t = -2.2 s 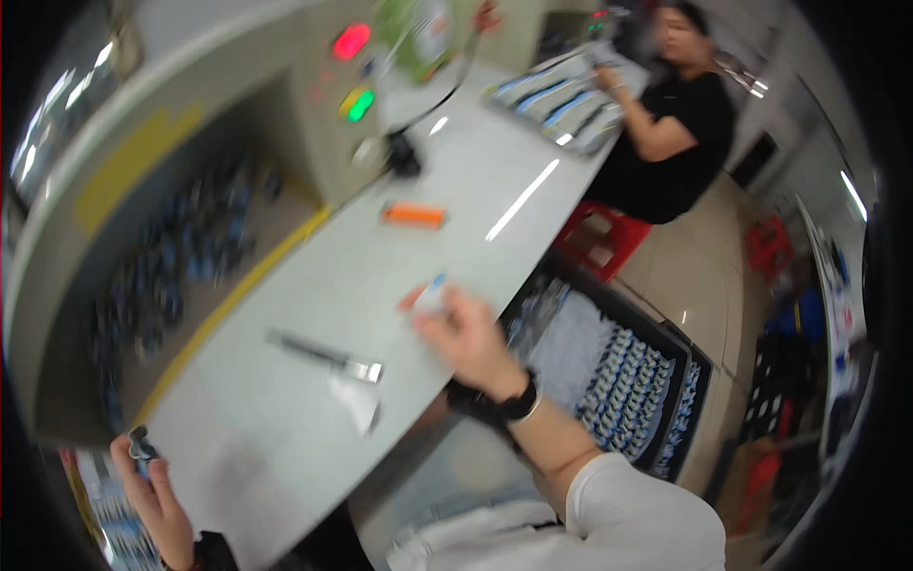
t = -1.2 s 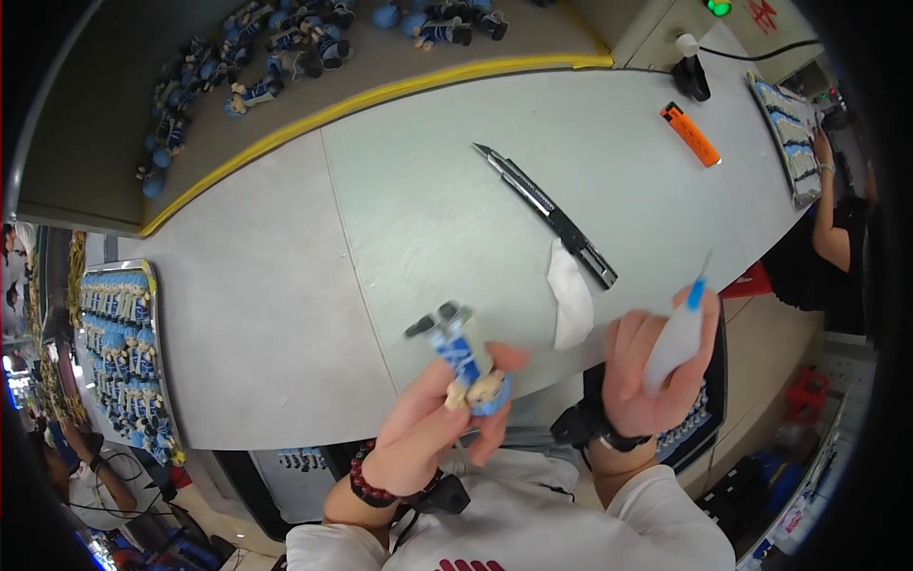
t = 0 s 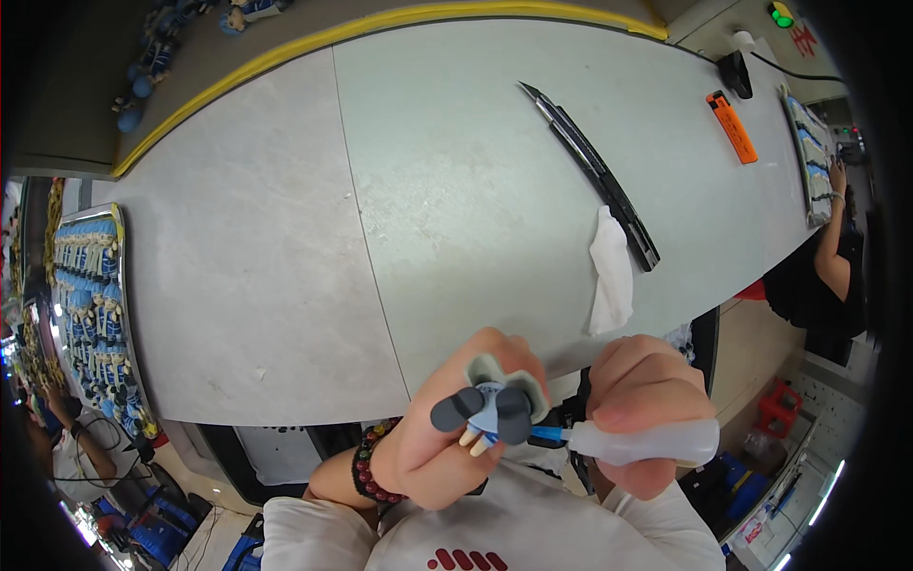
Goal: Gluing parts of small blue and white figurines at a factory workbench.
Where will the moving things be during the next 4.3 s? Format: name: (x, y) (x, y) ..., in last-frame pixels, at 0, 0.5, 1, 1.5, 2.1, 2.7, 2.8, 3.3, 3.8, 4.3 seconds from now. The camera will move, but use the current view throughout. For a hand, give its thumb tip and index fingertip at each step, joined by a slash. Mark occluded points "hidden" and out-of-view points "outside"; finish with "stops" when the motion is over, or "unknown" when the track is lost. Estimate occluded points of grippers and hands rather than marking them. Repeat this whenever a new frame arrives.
blue and white figurine: (489, 408) (499, 406) (517, 419) (519, 420) (522, 435) (495, 381) (505, 365) (537, 410) (458, 379) (444, 407)
glue bottle with blue needle tip: (638, 441) (690, 446) (748, 400) (758, 314) (752, 314) (754, 332) (753, 334) (767, 314) (716, 413) (679, 462)
left hand: (486, 438)/(522, 400) (487, 442)/(538, 393) (501, 470)/(541, 390) (509, 486)/(531, 414) (546, 474)/(546, 423) (533, 438)/(545, 338) (528, 433)/(538, 352) (540, 453)/(552, 400) (471, 431)/(512, 388) (481, 437)/(514, 399)
right hand: (662, 502)/(611, 410) (729, 480)/(668, 424) (782, 416)/(759, 375) (781, 341)/(771, 264) (778, 341)/(763, 263) (777, 354)/(768, 276) (777, 356)/(766, 275) (787, 333)/(782, 267) (733, 452)/(730, 387) (708, 511)/(671, 448)

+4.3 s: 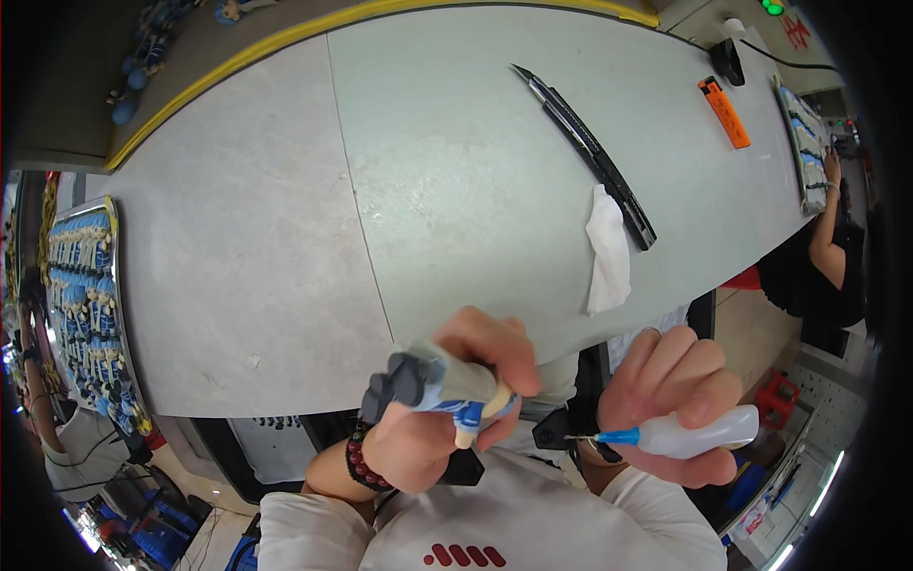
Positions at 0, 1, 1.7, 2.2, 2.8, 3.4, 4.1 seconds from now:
blue and white figurine: (442, 387) (475, 412) (459, 359) (492, 352) (571, 385) (577, 391) (470, 317)
glue bottle with blue needle tip: (690, 433) (607, 495) (776, 352) (714, 203) (706, 207) stops
left hand: (482, 417)/(514, 378) (496, 415)/(524, 354) (492, 435)/(489, 372) (507, 425)/(509, 373) (556, 450)/(571, 389) (549, 443)/(571, 398) (464, 395)/(451, 305)
right hand: (718, 490)/(678, 425) (556, 560)/(587, 450) (805, 372)/(783, 319) (722, 204)/(749, 168) (583, 477)/(608, 300) (572, 448)/(571, 322) (510, 432)/(494, 299)

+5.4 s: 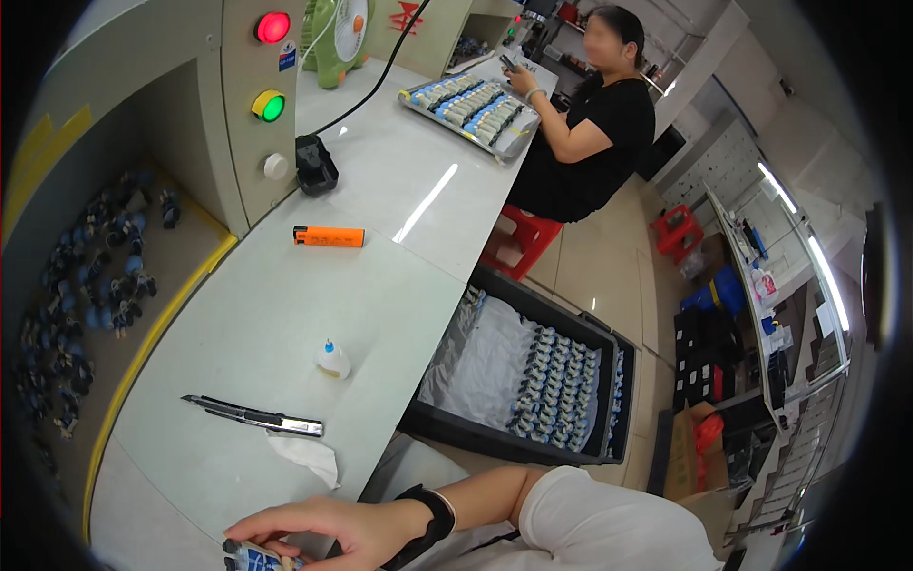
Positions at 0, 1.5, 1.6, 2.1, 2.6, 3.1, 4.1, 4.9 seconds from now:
blue and white figurine: (257, 558) (289, 541) (285, 538) (257, 533) (255, 530) (264, 534) (266, 540) (291, 551)
glue bottle with blue needle tip: (332, 360) (318, 556) (320, 549) (307, 385) stops
white wiping cloth: (307, 457) (307, 457) (307, 457) (307, 457) (277, 549) (311, 542) (302, 552) (276, 478)
left hand: outside/(266, 542) (316, 564)/(302, 536) (308, 567)/(302, 535) outside/(300, 529) (280, 569)/(287, 525) (275, 570)/(297, 521) outside/(293, 525) outside/(305, 538)
right hand: outside/(239, 543) (450, 553)/(368, 531) (456, 543)/(366, 513) (376, 367)/(390, 319) (323, 558)/(293, 554) (333, 553)/(309, 545) (324, 554)/(298, 552) (406, 344)/(420, 293)

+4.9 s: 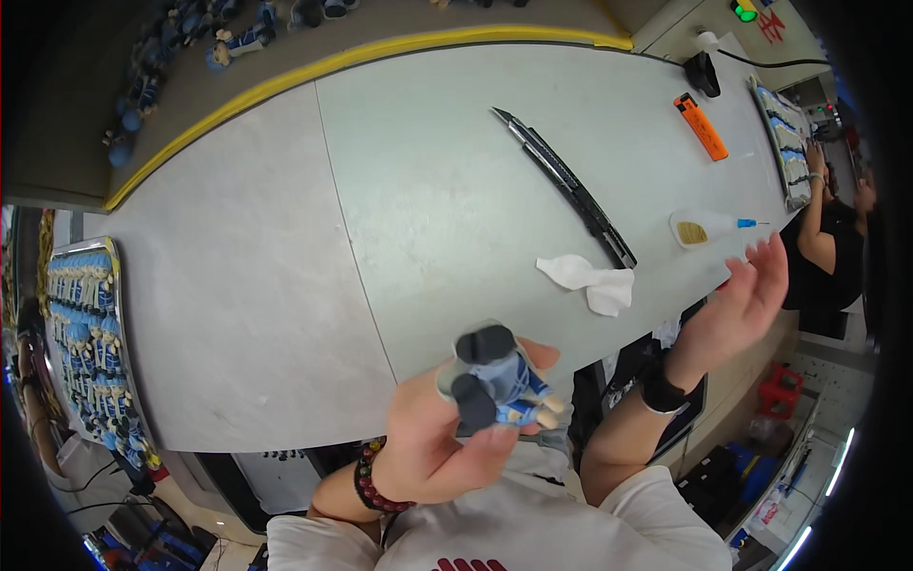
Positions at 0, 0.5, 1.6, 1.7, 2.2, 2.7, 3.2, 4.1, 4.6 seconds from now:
blue and white figurine: (499, 378) (499, 372) (499, 380) (499, 379) (501, 375) (503, 368) (507, 364) (490, 335) (506, 341)
glue bottle with blue needle tip: (703, 228) (747, 325) (654, 424) (650, 423) (695, 423) (742, 303) (705, 223) stops
white wiping cloth: (589, 283) (589, 283) (589, 283) (589, 283) (589, 283) (589, 283) (589, 283) (531, 401) (632, 351)
left hand: (509, 429)/(520, 371) (514, 424)/(519, 381) (508, 416)/(517, 370) (508, 414)/(517, 368) (517, 429)/(516, 374) (517, 442)/(507, 359) (511, 429)/(510, 353) (522, 419)/(511, 356) (510, 414)/(510, 346)
right hand: (736, 269)/(766, 245) (767, 358)/(752, 265) (684, 498)/(641, 405) (679, 495)/(637, 402) (730, 481)/(686, 418) (768, 340)/(777, 267) (726, 262)/(767, 251) (551, 424)/(562, 428) (634, 352)/(636, 342)

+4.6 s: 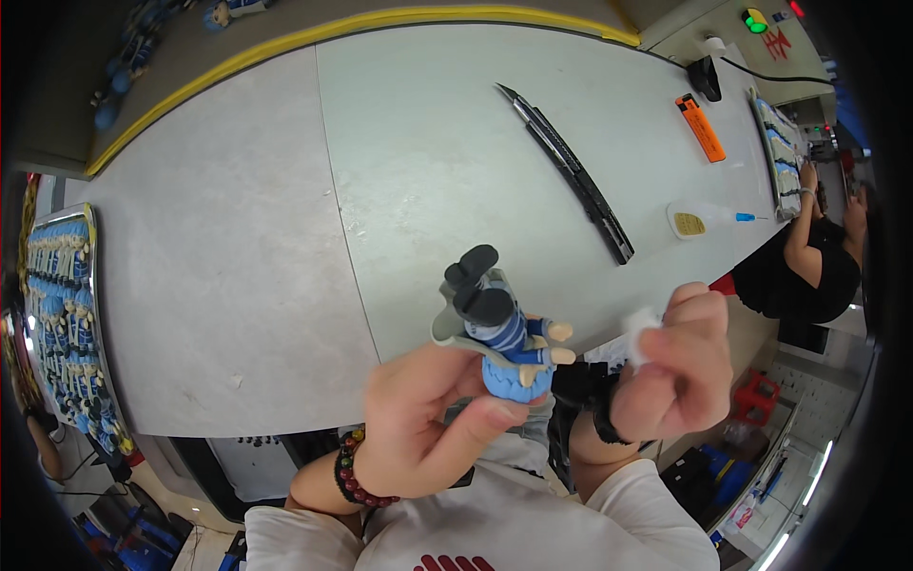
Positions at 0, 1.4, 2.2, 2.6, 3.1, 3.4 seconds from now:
blue and white figurine: (499, 325) (535, 379) (554, 399) (508, 401) (300, 444) (249, 450)
white wiping cloth: (632, 340) (575, 227) stops
left hand: (506, 403)/(502, 332) (497, 454)/(542, 358) (534, 447)/(537, 358) (482, 428)/(466, 318) (307, 467)/(321, 443) (258, 461)/(253, 441)
right hand: (631, 342)/(634, 332) (493, 436)/(567, 382) (566, 432)/(611, 416) (518, 455)/(553, 430) (467, 411)/(479, 380) (474, 338)/(478, 313)

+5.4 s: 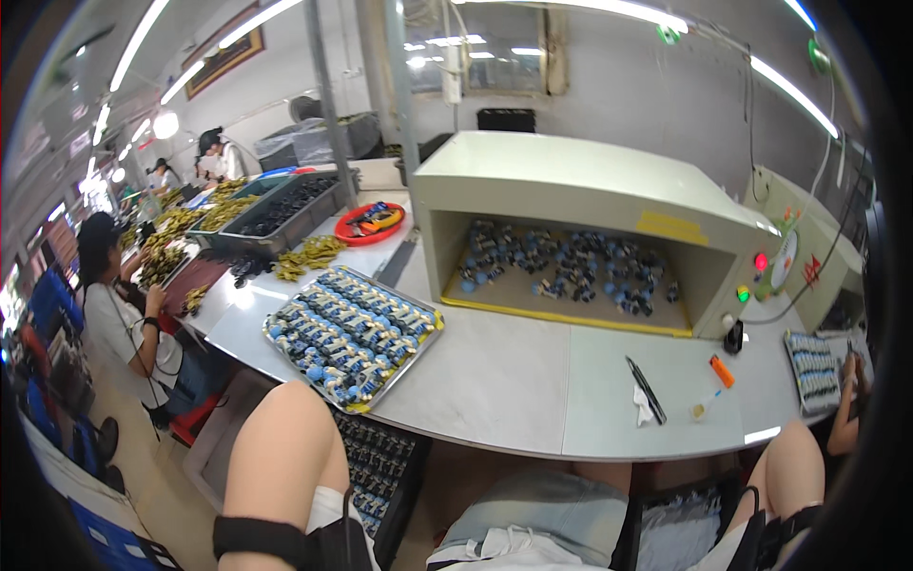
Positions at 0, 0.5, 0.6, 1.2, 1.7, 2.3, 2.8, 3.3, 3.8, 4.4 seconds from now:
left hand: outside outside outside outside/(696, 559) outside/(688, 557) outside/(710, 558) outside/(713, 567) (652, 518)/(655, 513) (688, 453)/(679, 427) (674, 432)/(671, 413)

